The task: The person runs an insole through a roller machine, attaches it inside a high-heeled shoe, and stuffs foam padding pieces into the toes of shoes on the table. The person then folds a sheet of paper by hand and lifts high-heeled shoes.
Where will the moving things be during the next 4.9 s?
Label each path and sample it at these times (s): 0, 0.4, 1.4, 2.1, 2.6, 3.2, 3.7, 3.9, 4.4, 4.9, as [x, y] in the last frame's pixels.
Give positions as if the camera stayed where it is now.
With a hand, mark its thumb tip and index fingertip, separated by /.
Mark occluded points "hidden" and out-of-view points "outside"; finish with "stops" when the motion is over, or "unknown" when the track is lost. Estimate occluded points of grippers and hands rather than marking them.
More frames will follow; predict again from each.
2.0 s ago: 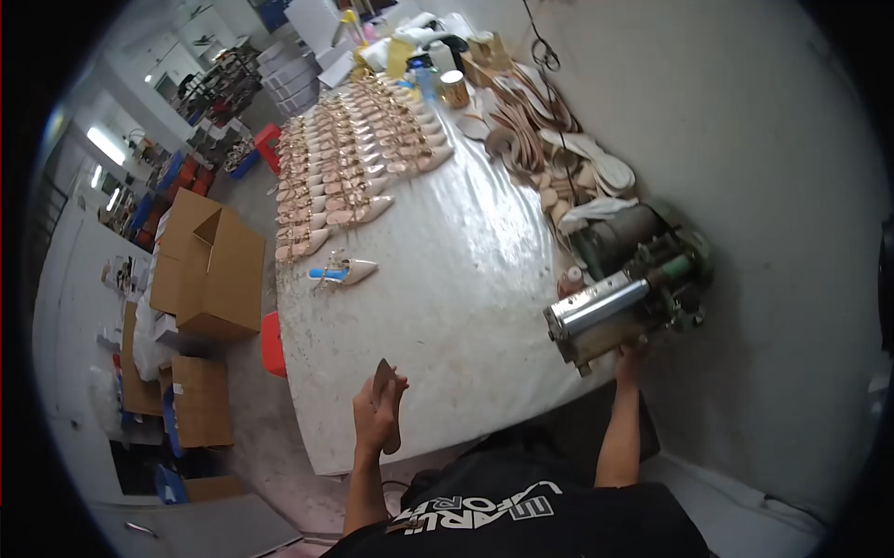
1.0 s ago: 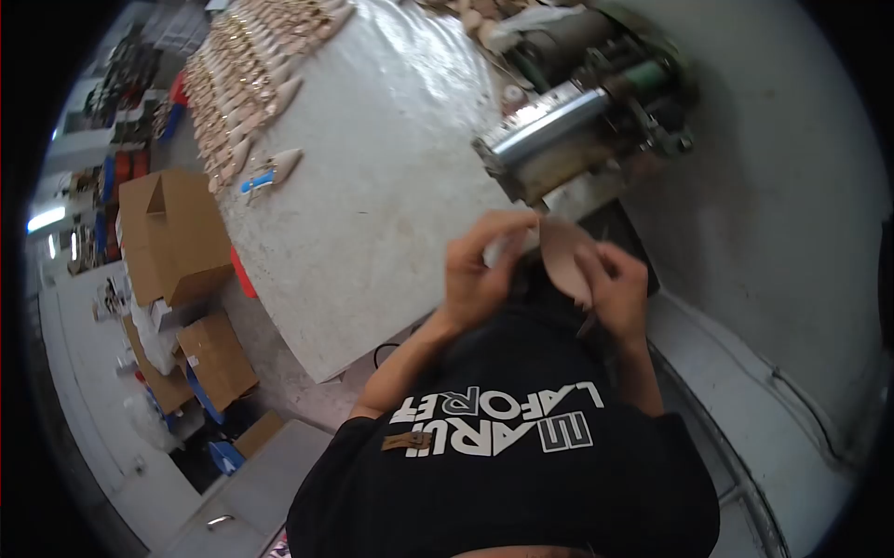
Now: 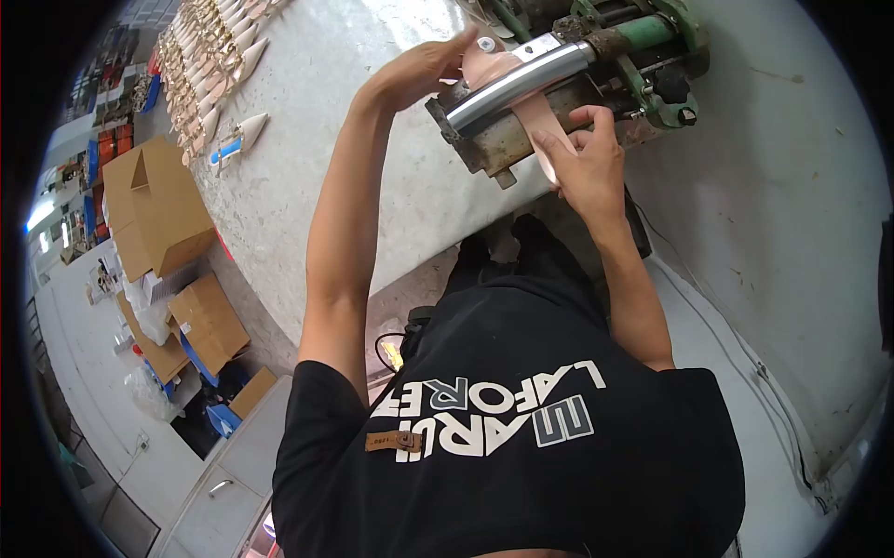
pink pointed insole: [531, 112] [404, 20] [348, 233] [316, 281] [263, 306] [253, 366] [263, 411] [267, 427] [222, 356] [249, 354]
studded high-heeled shoe: [239, 139] [239, 139] [239, 139] [252, 288] [301, 398] [352, 436] [331, 480] [319, 482] [224, 413] [195, 322]
left hand: [472, 41]/[478, 57] [352, 4]/outside [244, 233]/[231, 222] [232, 291]/[245, 284] [299, 424]/[306, 416] [359, 458]/[364, 451] [338, 483]/[341, 474] [322, 483]/[325, 475] [221, 416]/[226, 411] [168, 290]/[187, 301]
right hand: [539, 131]/[570, 119] [611, 157]/[618, 156] [346, 208]/[342, 214] [292, 261]/[302, 240] [244, 301]/[252, 288] [250, 370]/[255, 363] [290, 437]/[293, 430] [267, 431]/[267, 423] [220, 360]/[222, 350] [243, 354]/[252, 343]

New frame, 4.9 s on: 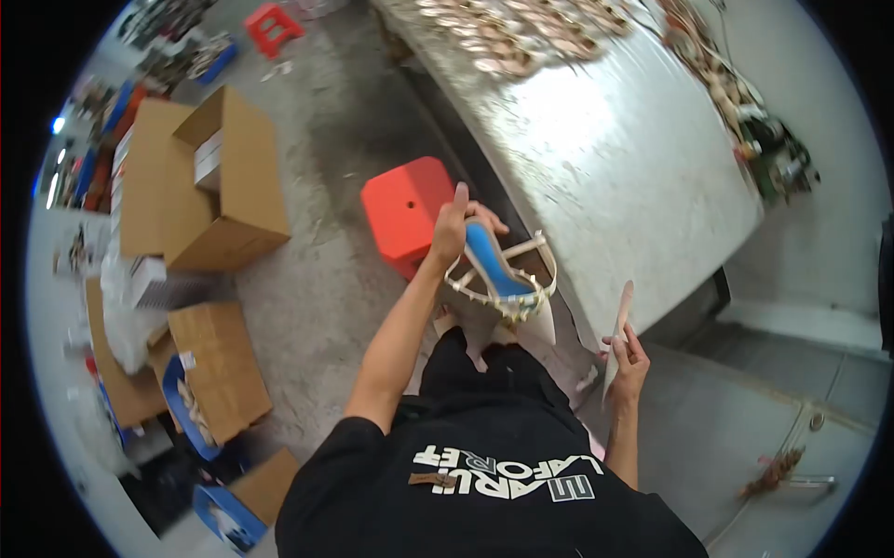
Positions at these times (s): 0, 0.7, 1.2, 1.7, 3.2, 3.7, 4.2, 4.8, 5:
pink pointed insole: [617, 342] [612, 260] [589, 202] [585, 195] [585, 182] [585, 192] [573, 182] [583, 174] [575, 160]
studded high-heeled shoe: [503, 276] [596, 203] [589, 188] [587, 184] [586, 185] [594, 179] [593, 163] [591, 156] [587, 154]
left hand: [456, 184]/[487, 229] [564, 131]/[593, 161] [569, 140]/[595, 173] [571, 138]/[596, 175] [584, 150]/[587, 181] [591, 171]/[590, 181] [570, 198]/[558, 192] [562, 145]/[555, 122] [575, 169]/[591, 155]
right hand: [615, 340]/[622, 323] [622, 277]/[619, 267] [591, 222]/[599, 206] [586, 216]/[596, 197] [579, 198]/[588, 179] [571, 218]/[583, 201] [654, 222]/[661, 225] [575, 212]/[581, 190] [574, 199]/[577, 183]

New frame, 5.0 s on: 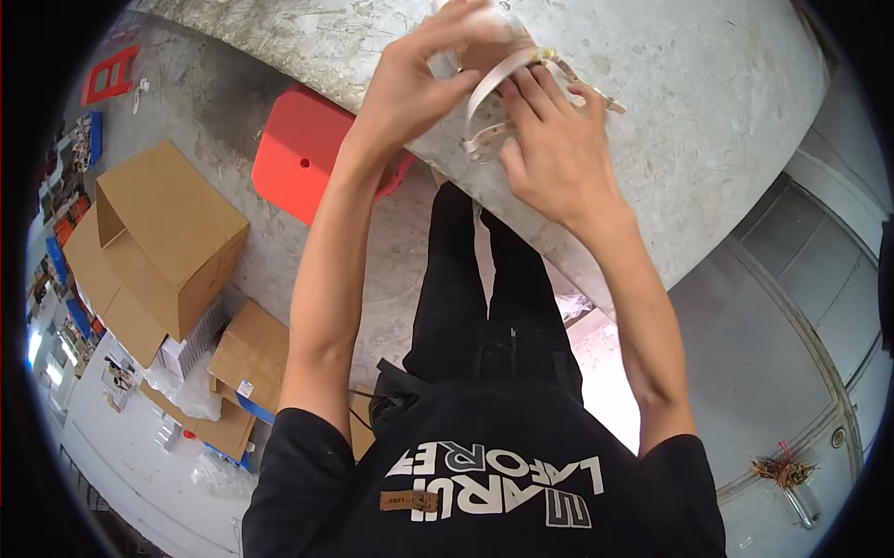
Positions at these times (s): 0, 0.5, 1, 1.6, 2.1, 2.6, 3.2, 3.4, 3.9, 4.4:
pink pointed insole: [489, 63] [497, 67] [504, 72] hidden hidden [676, 389] [605, 488] [590, 476] [477, 15] hidden
studded high-heeled shoe: [503, 73] [503, 67] [525, 69] [518, 64] [534, 67] [721, 410] outside outside outside hidden
left hand: [493, 91]/[520, 56] [498, 65]/[489, 14] [493, 86]/[519, 63] [423, 16]/[446, 9] outside [806, 90]/[782, 49] [607, 494]/[588, 432] [563, 432]/[540, 405] outside unknown
right hand: [517, 145]/[516, 98] [497, 140]/[502, 82] [484, 128]/[505, 85] [433, 124]/[469, 49] [444, 80]/[478, 37] [731, 371]/[783, 288] [643, 453]/[656, 424] [646, 461]/[724, 402] [465, 121]/[604, 9] unknown

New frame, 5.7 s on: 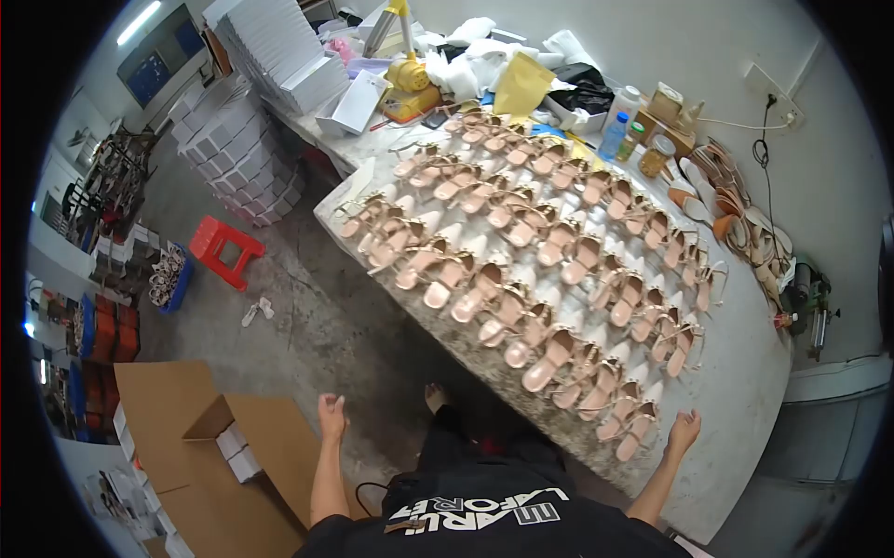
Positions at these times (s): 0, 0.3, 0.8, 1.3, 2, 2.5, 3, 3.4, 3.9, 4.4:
stack of white foam sheets: [458, 73] [458, 73] [458, 73] [458, 73] [451, 62] [444, 53] [365, 141] [357, 174] [347, 146] [311, 195]
left hand: [344, 400]/[337, 399] [332, 326]/[333, 331] [317, 279]/[318, 281] [355, 137]/[356, 127] [465, 76]/[471, 72] [445, 25]/[453, 19] [364, 83]/[370, 78] [369, 145]/[365, 130] [336, 141]/[350, 126] [352, 151]/[359, 169]
right hand: [682, 412]/[693, 410] [670, 361]/[685, 354] [568, 267]/[583, 255] [459, 198]/[484, 188] [478, 248]/[501, 246] [390, 63]/[407, 46] [240, 33]/[239, 13] [290, 102]/[289, 93] [357, 175]/[365, 165] [305, 199]/[337, 193]

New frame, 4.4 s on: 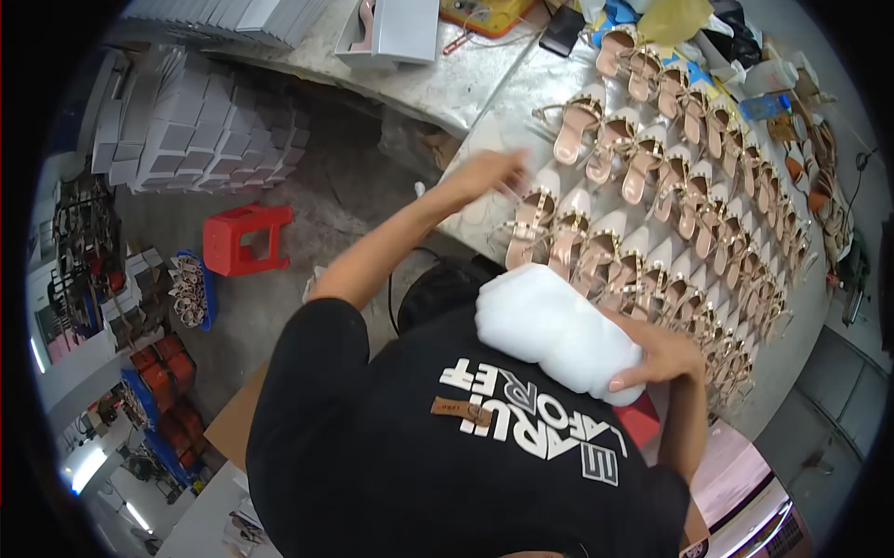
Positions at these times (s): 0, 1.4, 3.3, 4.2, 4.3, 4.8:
stack of white foam sheets: [556, 332] [513, 288] [698, 312] [642, 107] [642, 88] [632, 86]
smaller stack of white foam sheets: hidden [610, 368] [485, 154] stops
white foam padding piece: hidden hidden hidden [671, 48] [635, 45] [619, 44]
left hand: [526, 162]/[521, 175] [480, 295]/[568, 272] [665, 335]/[724, 283] [650, 121]/[615, 59] [649, 97]/[620, 50] [639, 88]/[638, 62]
right hand: [612, 403]/[588, 309] [649, 372]/[611, 314] [681, 392]/[687, 377] [680, 66]/[666, 48] [649, 42]/[632, 35] [624, 40]/[614, 34]

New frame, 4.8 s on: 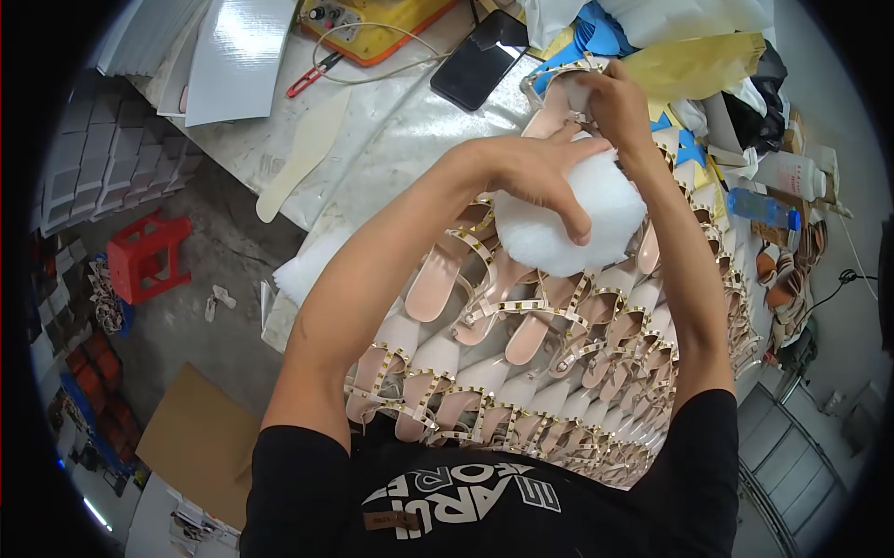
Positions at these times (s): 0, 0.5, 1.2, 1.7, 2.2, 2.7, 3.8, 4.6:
stack of white foam sheets: [570, 212] [569, 213] [596, 258] [609, 262] [619, 270] [658, 300] [666, 206] [644, 208]
white foam padding piece: hidden hidden hidden hidden hidden [668, 335] [749, 225] hidden
left hand: [577, 240]/[601, 151] [574, 240]/[600, 153] [615, 291]/[589, 165] [627, 276]/[604, 192] [646, 309]/[620, 201] [675, 331]/[658, 224] [673, 189]/[669, 169] [640, 179]/[638, 154]
right hand: [591, 91]/[576, 77] [584, 64]/[592, 51] [669, 276]/[693, 229] [638, 126]/[648, 102] [677, 192]/[706, 151] [655, 347]/[687, 295] [743, 248]/[751, 223] [654, 150]/[657, 132]

